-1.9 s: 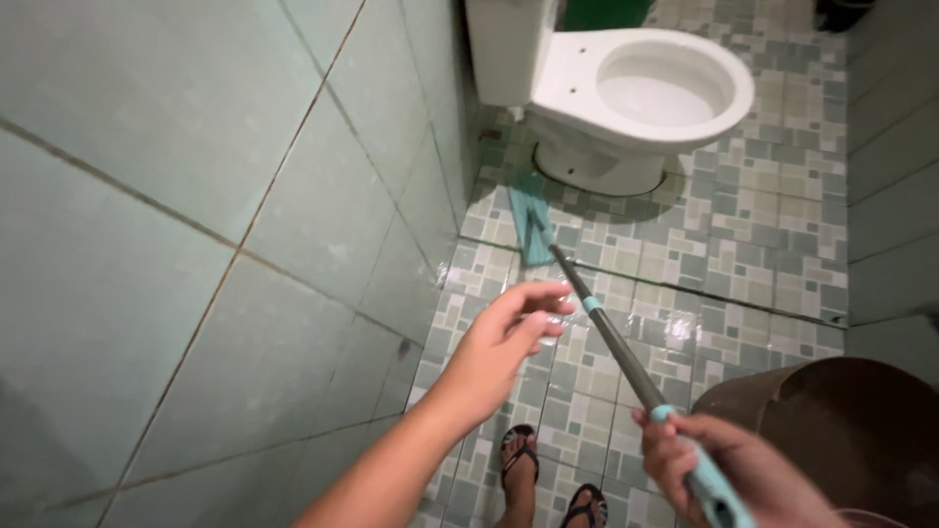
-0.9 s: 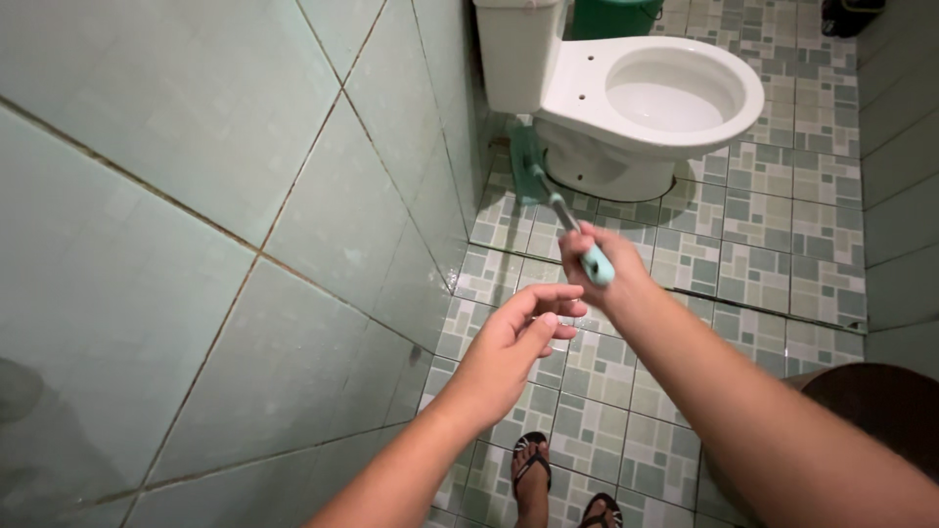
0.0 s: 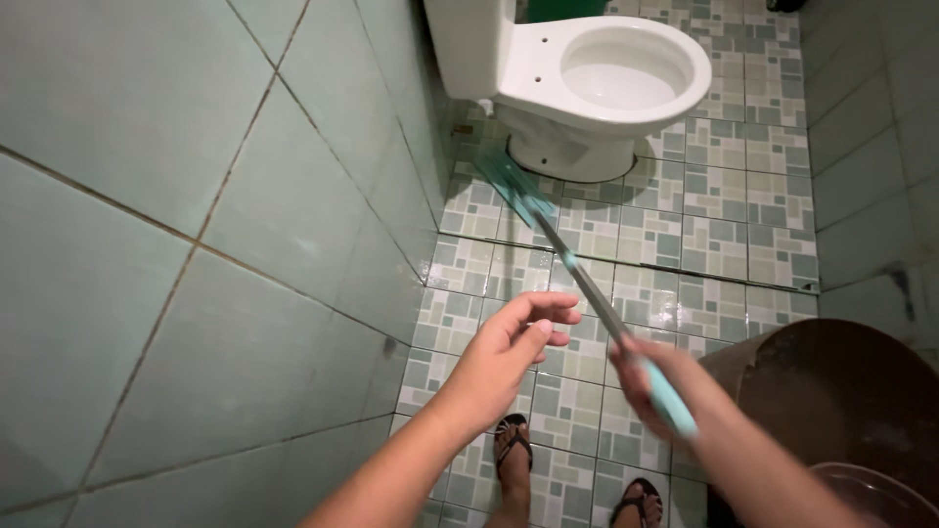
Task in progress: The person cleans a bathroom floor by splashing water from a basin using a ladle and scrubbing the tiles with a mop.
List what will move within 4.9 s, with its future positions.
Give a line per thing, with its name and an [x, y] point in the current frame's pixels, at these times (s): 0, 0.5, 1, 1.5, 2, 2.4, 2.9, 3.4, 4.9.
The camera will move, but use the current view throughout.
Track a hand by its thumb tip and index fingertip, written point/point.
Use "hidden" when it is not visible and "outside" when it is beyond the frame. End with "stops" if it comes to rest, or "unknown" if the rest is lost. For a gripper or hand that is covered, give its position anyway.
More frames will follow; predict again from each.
teal flat mop with metal handle: [569, 261] [610, 279] [798, 350] [868, 425] [853, 297] outside outside outside [875, 121]
left hand: [547, 328]/[572, 305] [661, 364]/[685, 343] [819, 452]/[845, 430] [901, 464]/[933, 443] outside outside outside outside [920, 139]/outside
right hand: [629, 341]/[619, 355] [662, 345]/[653, 355] outside/[932, 437] outside [890, 366]/[869, 374] outside outside outside [898, 177]/[884, 186]

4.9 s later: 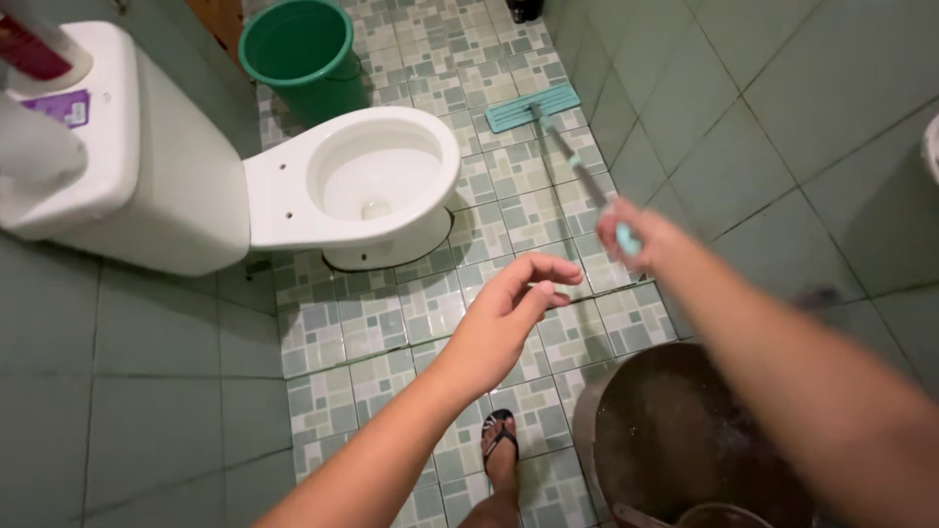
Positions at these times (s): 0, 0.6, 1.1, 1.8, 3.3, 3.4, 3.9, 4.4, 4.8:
teal flat mop with metal handle: [575, 160] [564, 149] [532, 299] [514, 285] [631, 451] [649, 490] [590, 249] [610, 282] [575, 188]
left hand: [549, 291]/[574, 278] [506, 263]/[528, 255] [505, 280]/[527, 274] [541, 407]/[567, 397] outside outside [598, 449]/[625, 434] [525, 342]/[552, 338] [532, 272]/[558, 269]
right hand: [613, 206]/[608, 215] [631, 167]/[619, 181] [600, 410]/[592, 392] [557, 360]/[547, 369] outside outside [630, 299]/[627, 304] [731, 332]/[708, 331] [616, 236]/[604, 252]

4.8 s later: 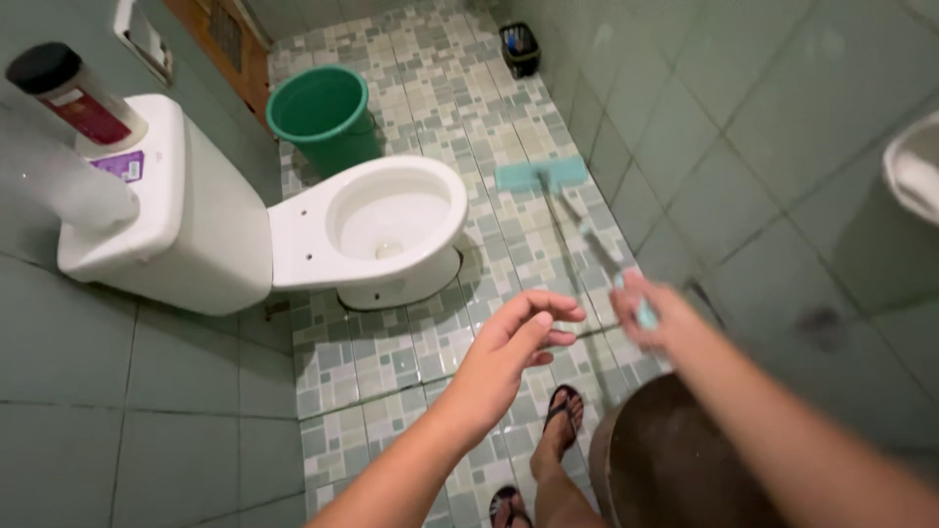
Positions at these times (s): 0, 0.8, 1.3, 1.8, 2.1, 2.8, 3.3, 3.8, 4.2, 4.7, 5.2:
teal flat mop with metal handle: [585, 227] [558, 142] [571, 140] [513, 62] [496, 26] outside outside outside outside outside outside
left hand: [544, 314]/[569, 310] [569, 150]/[588, 149] [543, 111]/[559, 109] [506, 12]/[519, 8] outside outside outside outside outside outside outside
right hand: [630, 272]/[618, 288] [594, 182]/[586, 183] [667, 164]/[654, 175] [562, 94]/[550, 99] [565, 8]/[552, 12] outside outside outside outside outside outside

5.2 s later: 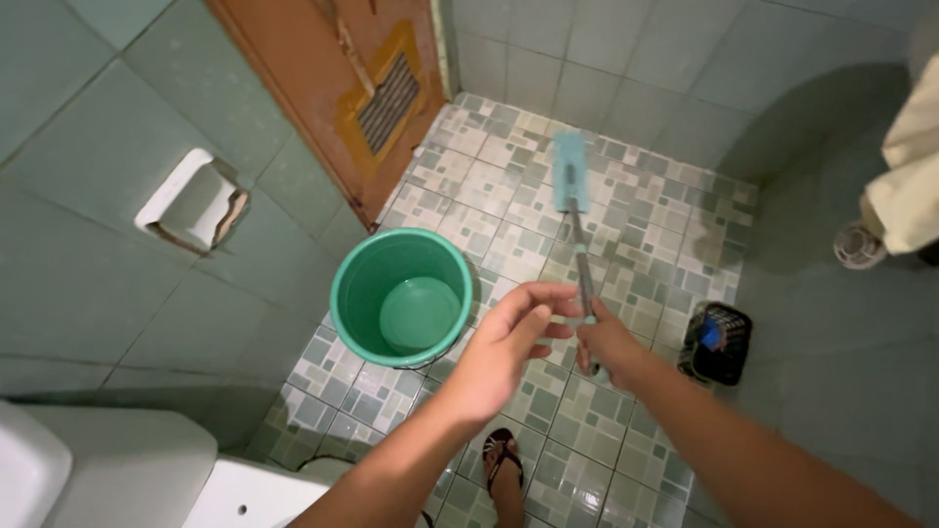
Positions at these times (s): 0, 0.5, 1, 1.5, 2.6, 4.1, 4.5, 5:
teal flat mop with metal handle: [581, 249] [514, 204] [530, 205] [561, 188] [593, 183] outside [669, 497] outside
left hand: [543, 312]/[569, 296] [487, 291]/[509, 272] [505, 230]/[525, 212] [556, 227]/[572, 209] [615, 210]/[629, 193] outside outside outside
right hand: [579, 334]/[582, 298] [592, 234]/[578, 246] [609, 216]/[599, 221] [626, 217]/[620, 232] [670, 205]/[673, 214] outside outside outside

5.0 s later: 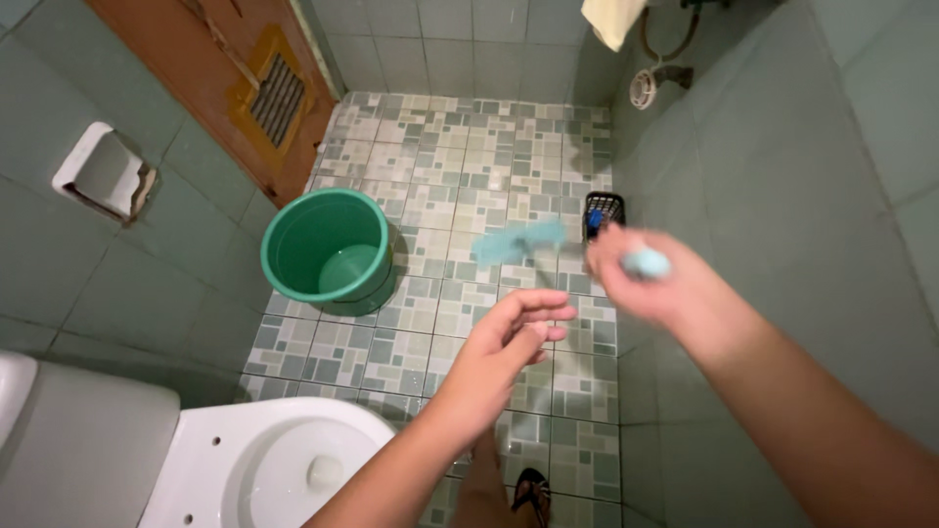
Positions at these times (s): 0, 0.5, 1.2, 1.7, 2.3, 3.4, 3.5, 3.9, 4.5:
teal flat mop with metal handle: [569, 249] [584, 202] [603, 115] [609, 83] [505, 84] [390, 74] [396, 100] [401, 153] [406, 222]
left hand: [544, 326]/[563, 298] [522, 205]/[541, 187] [535, 106]/[550, 93] [573, 62]/[583, 48] [523, 95]/[529, 83] [392, 115]/[393, 118] [388, 120]/[390, 125] [367, 189]/[366, 202] [363, 271]/[374, 285]
right hand: [620, 230]/[619, 239] [640, 219]/[647, 232] [654, 127]/[660, 135] [641, 99]/[645, 109] [543, 111]/[535, 109] [403, 75]/[398, 90] [394, 112]/[394, 117] [402, 186]/[405, 186] [400, 237]/[403, 242]

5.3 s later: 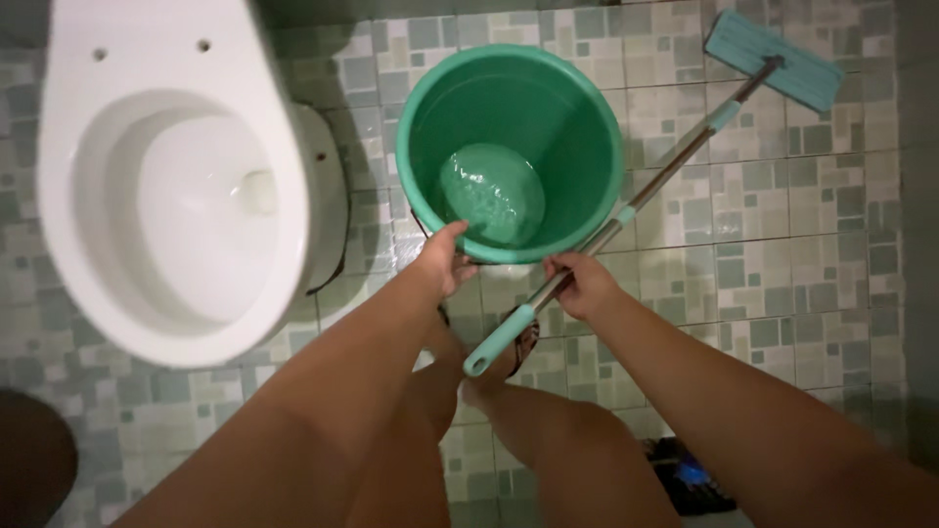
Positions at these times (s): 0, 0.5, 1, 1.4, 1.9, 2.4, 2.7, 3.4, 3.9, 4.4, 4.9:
teal flat mop with metal handle: [627, 216] [631, 219] [921, 176] outside outside outside outside outside outside outside outside
green plastic bucket: [509, 155] [474, 209] [517, 230] stops
left hand: [465, 221]/[464, 230] [423, 267]/[425, 282] [649, 301]/[626, 230] unknown
right hand: [560, 254]/[559, 254] [558, 277]/[556, 283] [790, 305]/[790, 307] outside outside outside outside outside outside outside outside

